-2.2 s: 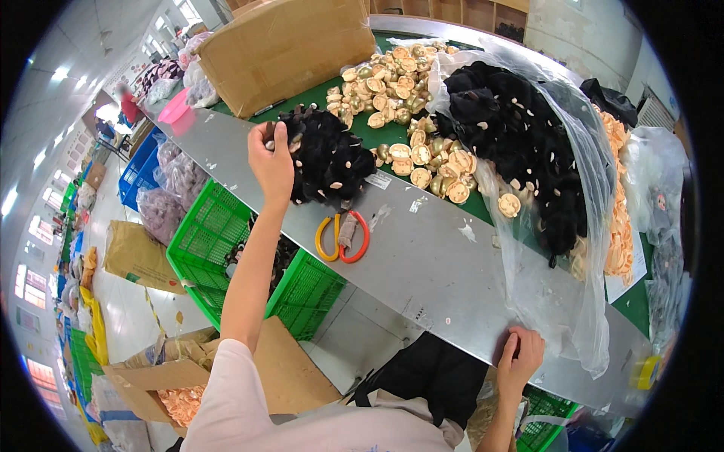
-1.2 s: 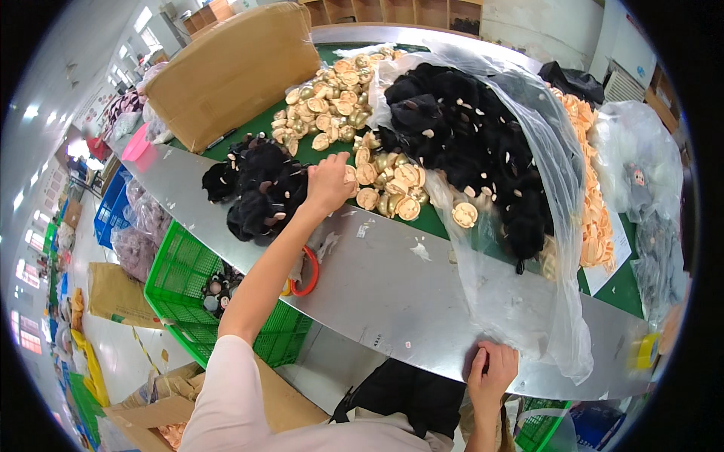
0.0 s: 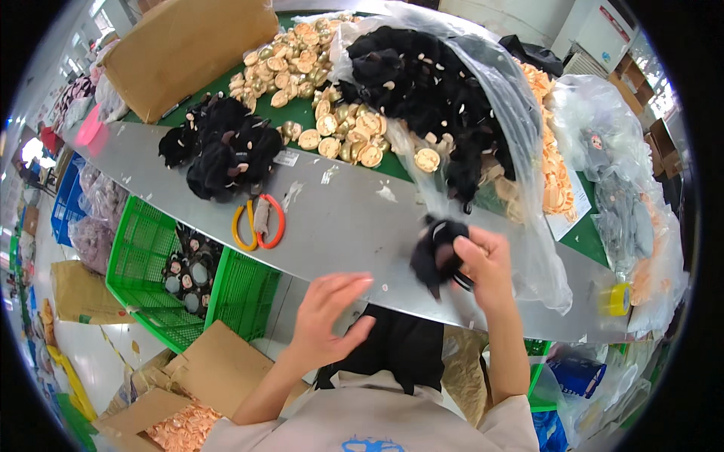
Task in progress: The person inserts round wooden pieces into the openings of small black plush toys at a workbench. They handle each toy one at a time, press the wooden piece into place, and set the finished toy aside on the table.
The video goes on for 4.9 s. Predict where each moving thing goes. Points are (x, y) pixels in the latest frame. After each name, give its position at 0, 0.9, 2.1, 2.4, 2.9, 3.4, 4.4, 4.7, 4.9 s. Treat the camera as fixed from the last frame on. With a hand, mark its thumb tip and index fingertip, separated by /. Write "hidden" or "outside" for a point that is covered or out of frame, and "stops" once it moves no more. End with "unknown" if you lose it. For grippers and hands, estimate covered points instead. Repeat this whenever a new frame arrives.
black plush toy: (439, 254) (383, 299) (360, 319) (356, 323) (355, 323) (359, 317) (375, 331) stops
round gold and beige piece: hidden (428, 317) (413, 339) (413, 330) (410, 337) (398, 317) (413, 318) (406, 317) (402, 317)
left hand: (363, 316)/(362, 282) (374, 297)/(359, 262) (363, 312)/(363, 301) (364, 322)/(365, 305) (367, 329)/(367, 319) (372, 322)/(369, 314) (371, 325)/(381, 317) (374, 333)/(376, 334) (373, 339)/(372, 342)
right hand: (452, 238)/(449, 256) (397, 311)/(403, 306) (392, 335)/(399, 315) (394, 324)/(395, 310) (389, 330)/(394, 316) (380, 310)/(396, 292) (398, 325)/(397, 302) (391, 326)/(392, 301) (388, 325)/(389, 300)

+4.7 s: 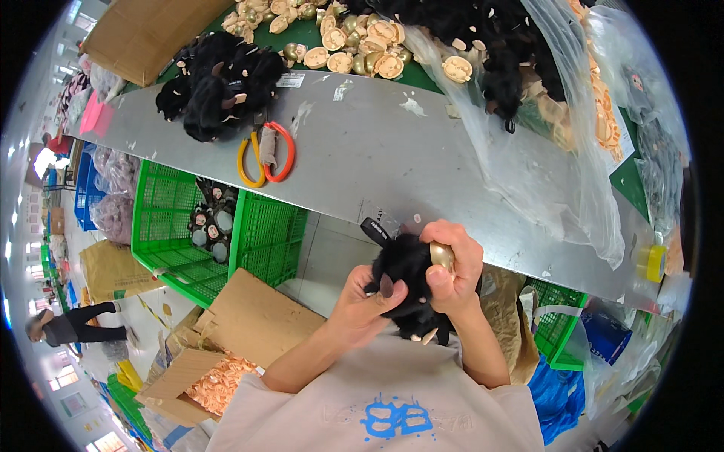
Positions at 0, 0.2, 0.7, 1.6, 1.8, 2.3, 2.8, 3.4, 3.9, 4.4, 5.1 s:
black plush toy: (407, 282) (406, 281) (396, 263) (405, 260) (406, 259) (420, 276) (408, 279) (406, 289) (474, 283) (466, 320) (480, 336)
round gold and beige piece: (441, 258) (437, 257) (432, 267) (439, 257) (435, 255) (442, 290) hidden hidden hidden hidden hidden
left hand: (402, 278)/(404, 279) (402, 285)/(401, 289) (409, 274)/(410, 253) (414, 267)/(404, 256) (420, 264)/(404, 259) (419, 299)/(416, 271) (393, 280)/(397, 261) (410, 300)/(386, 292) (447, 315)/(451, 298) (456, 321)/(437, 311) (479, 330)/(468, 331)
right hand: (422, 271)/(423, 237) (419, 269)/(420, 236) (419, 280)/(427, 234) (414, 257)/(436, 227) (418, 255)/(434, 220) (461, 299)/(420, 250) (400, 304)/(419, 280) (407, 300)/(429, 290) (462, 302)/(493, 262) (455, 331)/(494, 268) (465, 343)/(485, 287)

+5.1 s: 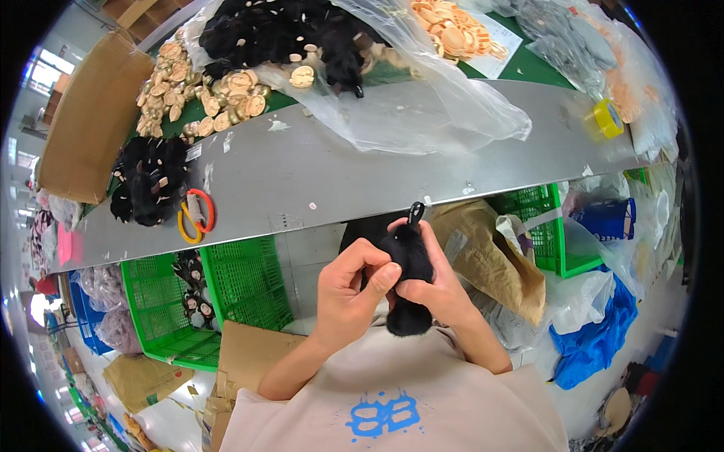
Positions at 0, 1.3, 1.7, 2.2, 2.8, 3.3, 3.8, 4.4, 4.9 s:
black plush toy: (408, 275) (394, 268) (378, 214) (346, 215) (344, 245) (334, 265) (310, 249) (298, 242) (298, 252)
slotted beige disc: hidden hidden hidden (470, 38) (351, 191) (340, 236) (329, 235) (314, 252) (311, 266)
left hand: (395, 267)/(389, 274) (374, 278)/(382, 233) (355, 233)/(342, 205) (336, 228)/(325, 206) (332, 248)/(333, 227) (330, 260)/(337, 243) (345, 259)/(331, 233) (337, 249)/(312, 227) (335, 265)/(314, 247)
right hand: (398, 288)/(394, 230) (405, 263)/(373, 274) (522, 76)/(516, 68) (462, 38)/(468, 37) (372, 221)/(324, 164) (349, 260)/(302, 213) (310, 198)/(339, 220) (293, 224)/(323, 223) (295, 222)/(326, 234)

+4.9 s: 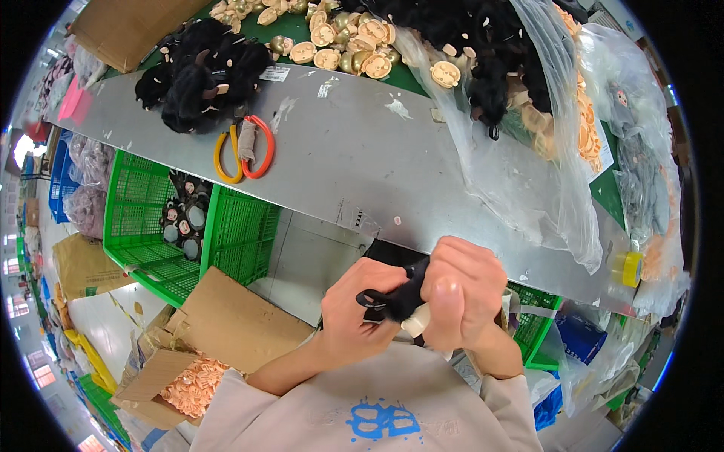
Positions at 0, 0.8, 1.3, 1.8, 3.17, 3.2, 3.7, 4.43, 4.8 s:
black plush toy: (402, 294) (403, 269) (407, 247) (298, 154) (202, 50) stops
black plush toy: (489, 97) (489, 97) (489, 97) (489, 97) (489, 97) (489, 97) (489, 97) (491, 96) (473, 144)
round gold and beige piece: (282, 46) (282, 46) (282, 46) (282, 46) (289, 53) (292, 53) (415, 93) (513, 117) (513, 159)
slotted beige disc: (417, 322) (409, 277) (422, 241) hidden hidden hidden hidden hidden hidden
left hand: (404, 301)/(403, 282) (387, 262)/(386, 262) (403, 259)/(384, 261) (268, 131)/(251, 127) (285, 61)/(285, 46) (289, 61)/(289, 46) (413, 79)/(402, 92) (362, 236)/(368, 213) (372, 254)/(358, 198)
right hand: (431, 272)/(439, 289) (395, 281)/(434, 273) (412, 243)/(439, 219) (441, 232)/(446, 213) (470, 240)/(469, 237) (470, 240)/(469, 237) (476, 234)/(476, 215) (503, 112)/(506, 105) (480, 157)/(486, 158)

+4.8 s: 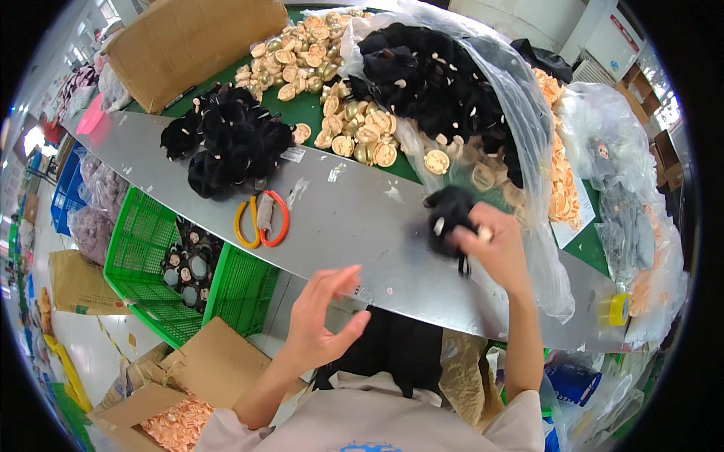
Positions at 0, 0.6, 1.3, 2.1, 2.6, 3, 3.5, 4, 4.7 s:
black plush toy: (451, 223) (386, 327) (373, 318) (368, 324) (362, 330) stops
round gold and beige piece: (483, 234) (436, 320) (422, 308) (415, 319) (411, 319) (420, 315) (410, 331) (421, 336) (408, 334)
left hand: (365, 316)/(354, 272) (386, 323)/(392, 308) (367, 321)/(368, 298) (353, 316)/(366, 289) (370, 321)/(372, 305) (372, 328)/(368, 297) (377, 324)/(368, 296) (372, 321)/(362, 292) (373, 324)/(372, 320)
right hand: (456, 235)/(462, 234) (406, 325)/(420, 327) (396, 322)/(404, 294) (388, 319)/(395, 320) (383, 319)/(392, 325) (400, 310)/(405, 305) (397, 326)/(396, 311) (421, 331)/(411, 307) (387, 334)/(398, 309)

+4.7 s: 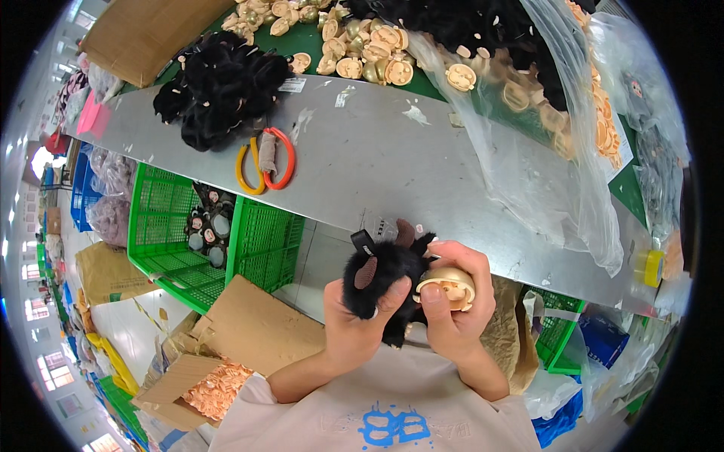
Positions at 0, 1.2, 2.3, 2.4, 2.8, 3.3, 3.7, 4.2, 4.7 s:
black plush toy: (386, 282) (414, 293) (417, 285) (418, 285) (415, 273) (415, 276) (427, 276) (425, 284) (409, 275)
round gold and beige piece: (446, 289) (459, 284) (461, 275) (460, 285) (452, 280) (452, 282) (460, 273) (453, 291) (441, 283)
left hand: (403, 275)/(402, 269) (412, 295)/(418, 277) (428, 309)/(426, 278) (425, 296)/(422, 267) (427, 282)/(424, 259) (425, 277)/(423, 255) (421, 280)/(423, 263) (432, 295)/(428, 262) (394, 296)/(414, 262)
right hand: (420, 287)/(434, 256) (424, 297)/(444, 262) (440, 295)/(444, 250) (455, 300)/(446, 257) (442, 298)/(452, 243) (425, 290)/(451, 248) (438, 264)/(461, 238) (460, 298)/(465, 244) (454, 312)/(425, 238)

